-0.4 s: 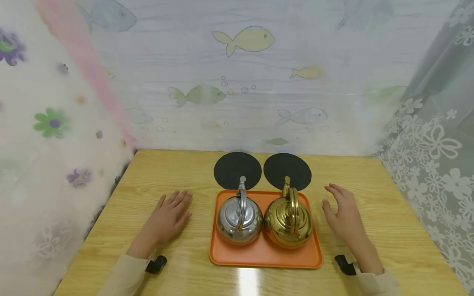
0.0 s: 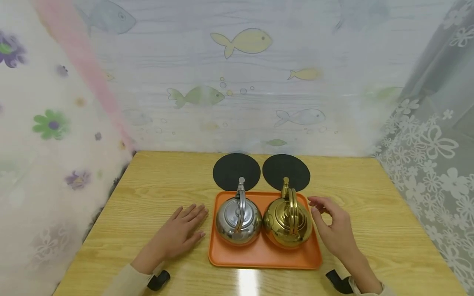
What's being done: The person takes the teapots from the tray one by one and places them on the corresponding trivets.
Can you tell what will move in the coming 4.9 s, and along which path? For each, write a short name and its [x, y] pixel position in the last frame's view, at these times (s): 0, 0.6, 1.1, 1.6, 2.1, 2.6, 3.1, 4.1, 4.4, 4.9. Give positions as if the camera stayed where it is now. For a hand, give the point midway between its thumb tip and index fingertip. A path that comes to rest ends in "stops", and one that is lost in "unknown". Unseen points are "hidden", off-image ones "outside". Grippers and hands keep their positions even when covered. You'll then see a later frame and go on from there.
gold teapot: [287, 220] [287, 220] [286, 220] [286, 220] [286, 219] [286, 219] [287, 220] [288, 214] [290, 209] [290, 200]
left hand: [203, 221] [211, 225] stops
right hand: [307, 203] [296, 203] [291, 203] [289, 204] [288, 205] [288, 205] [290, 206] [294, 199] [295, 194] [294, 186]

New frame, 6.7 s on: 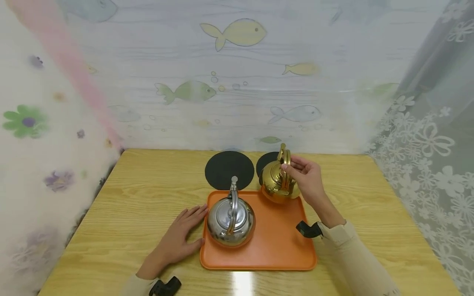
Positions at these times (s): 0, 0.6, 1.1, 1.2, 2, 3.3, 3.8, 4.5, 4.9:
gold teapot: [281, 179] [281, 174] [282, 169] stops
right hand: [282, 162] [283, 155] [283, 150] [283, 149] [283, 145] [286, 145] [283, 156] [275, 170] [266, 185]

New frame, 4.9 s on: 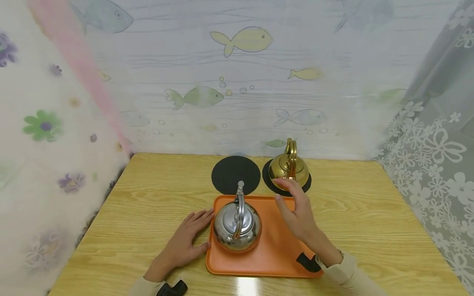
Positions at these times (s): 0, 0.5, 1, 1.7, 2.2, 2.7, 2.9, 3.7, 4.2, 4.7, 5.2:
right hand: [272, 188] [259, 204] [247, 207] [236, 209] [235, 209] [234, 209] [233, 208] [234, 209] [233, 209] [233, 208] [235, 204]

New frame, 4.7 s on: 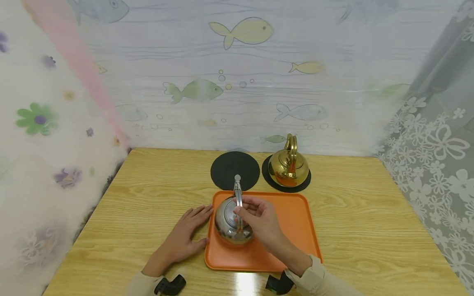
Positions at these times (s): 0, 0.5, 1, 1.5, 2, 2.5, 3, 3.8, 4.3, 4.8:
silver teapot: [236, 219] [236, 214] [235, 209] [236, 206] [236, 203] [235, 201] [235, 194] [234, 187] [232, 183] [232, 181]
right hand: [233, 205] [235, 201] [235, 196] [235, 191] [234, 188] [233, 184] [234, 179] [231, 172] [230, 168] [228, 164]

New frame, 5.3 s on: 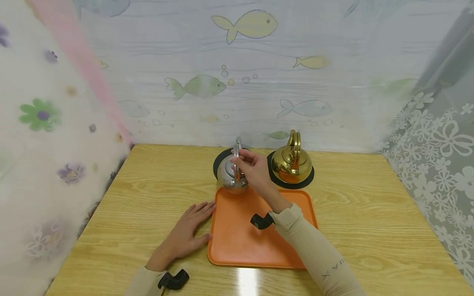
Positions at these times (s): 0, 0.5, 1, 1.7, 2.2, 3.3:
silver teapot: [234, 173] [235, 168] [233, 165] stops
right hand: [230, 156] [234, 150] [231, 146] stops

